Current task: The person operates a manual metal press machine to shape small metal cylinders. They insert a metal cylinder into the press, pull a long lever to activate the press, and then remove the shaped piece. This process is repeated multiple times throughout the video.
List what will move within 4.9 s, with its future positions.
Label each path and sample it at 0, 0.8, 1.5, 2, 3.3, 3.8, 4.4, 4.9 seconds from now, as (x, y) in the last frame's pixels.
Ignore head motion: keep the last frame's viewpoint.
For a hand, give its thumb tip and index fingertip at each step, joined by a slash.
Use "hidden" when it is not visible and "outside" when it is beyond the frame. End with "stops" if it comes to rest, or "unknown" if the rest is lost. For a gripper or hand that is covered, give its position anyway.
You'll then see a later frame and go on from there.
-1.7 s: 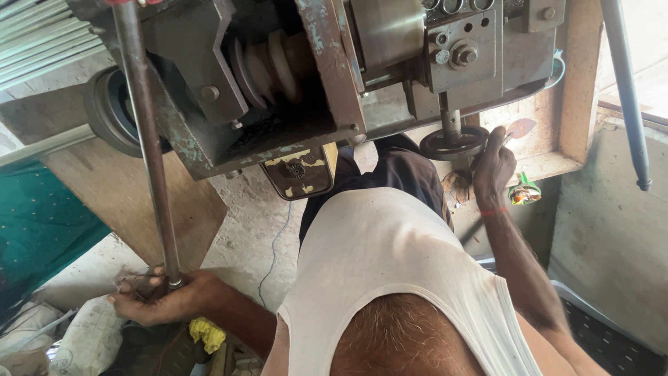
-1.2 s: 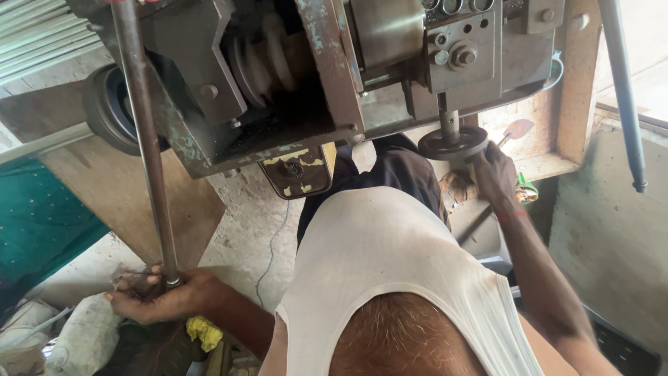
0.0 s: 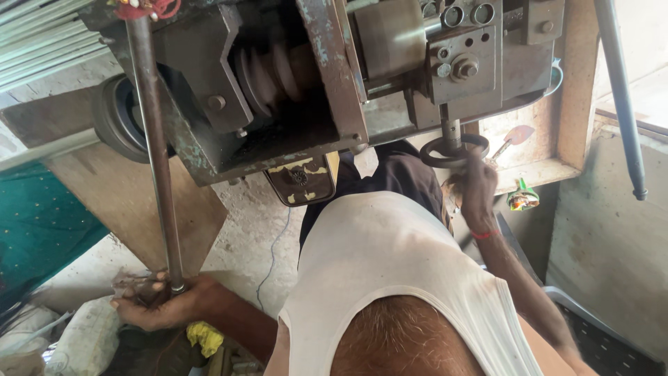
long steel lever: (156, 146) (156, 142) (153, 148) (172, 147) (207, 140) (211, 142) stops
small metal ring: hidden hidden hidden hidden (443, 9) (440, 4) (444, 5) outside
left hand: (120, 310)/(118, 289) (154, 282)/(124, 296) (161, 279)/(125, 298) (200, 266)/(167, 285) (231, 274)/(247, 269) (232, 276)/(255, 268) (238, 266)/(252, 261) (235, 271)/(249, 266)
right hand: (476, 150)/(454, 156) (506, 136)/(477, 161) (427, 167)/(426, 163) (421, 168)/(422, 161) (451, 18)/(460, 7) (445, 9)/(446, 1) (454, 16)/(457, 7) (500, 1)/outside

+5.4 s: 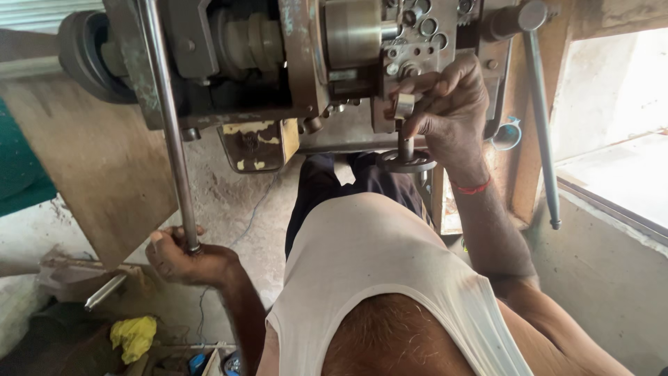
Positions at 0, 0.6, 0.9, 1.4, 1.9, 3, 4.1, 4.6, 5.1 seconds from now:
long steel lever: (167, 98) (168, 97) (171, 98) (169, 99) (170, 102) (178, 107) (179, 116) (169, 134) (173, 109)
small metal ring: (404, 106) (390, 108) (386, 112) (387, 116) (394, 124) (370, 140) (344, 157) hidden hidden
left hand: (159, 238)/(172, 236) (157, 234)/(171, 231) (159, 234)/(169, 229) (159, 236)/(171, 231) (159, 235)/(174, 234) (161, 235)/(174, 231) (161, 241)/(179, 232) (149, 248)/(173, 244) (154, 238)/(175, 233)
right hand: (410, 113)/(445, 84) (412, 121)/(387, 88) (408, 123)/(395, 97) (398, 129)/(398, 67) (417, 118)/(402, 117) (392, 133)/(376, 147) (346, 159)/(351, 161) (349, 150)/(345, 147) (364, 153)/(366, 146)

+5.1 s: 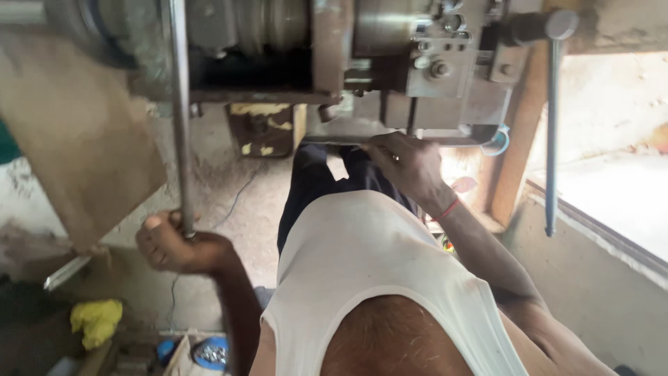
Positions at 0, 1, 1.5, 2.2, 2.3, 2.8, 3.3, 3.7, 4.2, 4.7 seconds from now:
long steel lever: (181, 86) (227, 77) (203, 90) (219, 82) (193, 93) (166, 82) (172, 60) (177, 47) (167, 49) (161, 47)
left hand: (152, 221)/(173, 218) (178, 175)/(189, 178) (171, 192)/(188, 191) (191, 197)/(195, 200) (178, 219)/(178, 219) (171, 232)/(187, 229) (162, 216)/(176, 215) (151, 203)/(165, 203) (145, 205)/(159, 204) (144, 203)/(159, 205)
right hand: (373, 149)/(376, 142) (495, 40)/(512, 8) (462, 15)/outside outside outside outside outside outside outside (507, 3)/(481, 2)

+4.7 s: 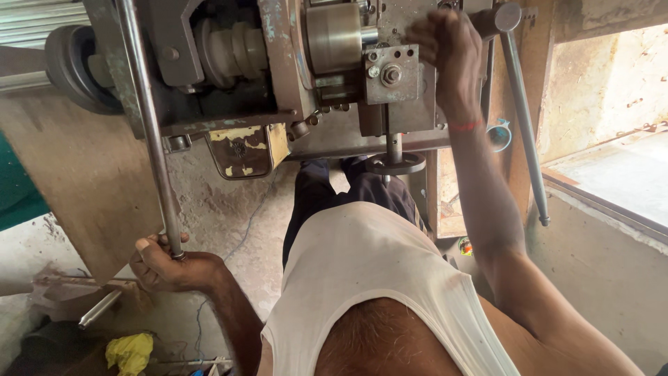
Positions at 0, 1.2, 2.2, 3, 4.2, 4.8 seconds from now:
long steel lever: (146, 107) (146, 112) (123, 95) (85, 95) (83, 97) (87, 104)
black handwheel: (396, 163) (396, 163) (396, 163) (390, 133) (387, 126) (387, 121)
left hand: (142, 243)/(157, 243) (137, 243)/(151, 239) (47, 260)/(59, 234) outside outside/(11, 235) outside/(14, 237)
right hand: (453, 17)/(431, 19) (441, 20)/(436, 15) (412, 234)/(415, 229) (358, 169)/(359, 175) (372, 177)/(367, 182) (432, 155)/(405, 170)

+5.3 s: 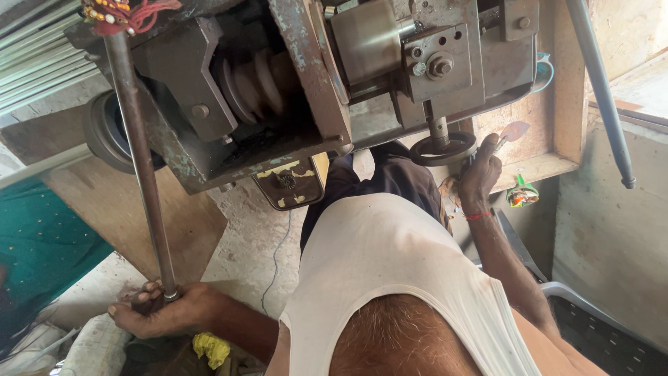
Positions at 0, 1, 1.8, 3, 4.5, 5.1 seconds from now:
right hand: (498, 137)/(468, 162) (456, 167)/(447, 167) (459, 161)/(452, 156) (486, 143)/(463, 166) (413, 171)/(417, 176) (494, 133)/(467, 162)

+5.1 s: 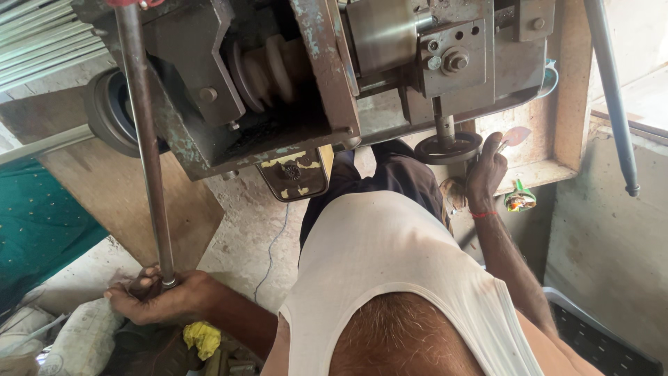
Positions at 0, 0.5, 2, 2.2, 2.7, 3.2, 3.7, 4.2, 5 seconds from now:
left hand: (114, 304)/(121, 279) (132, 285)/(111, 285) (124, 292)/(111, 283) (147, 265)/(115, 287) (144, 267)/(110, 286) (157, 260)/(115, 288) (157, 269)/(123, 291) (121, 300)/(114, 287) (147, 272)/(117, 283)
right hand: (500, 134)/(471, 162) (415, 160)/(419, 152) (483, 140)/(457, 152) (497, 137)/(468, 152) (497, 134)/(470, 151) (463, 149)/(458, 155) (442, 150)/(447, 151) (431, 153)/(428, 143) (501, 133)/(472, 160)

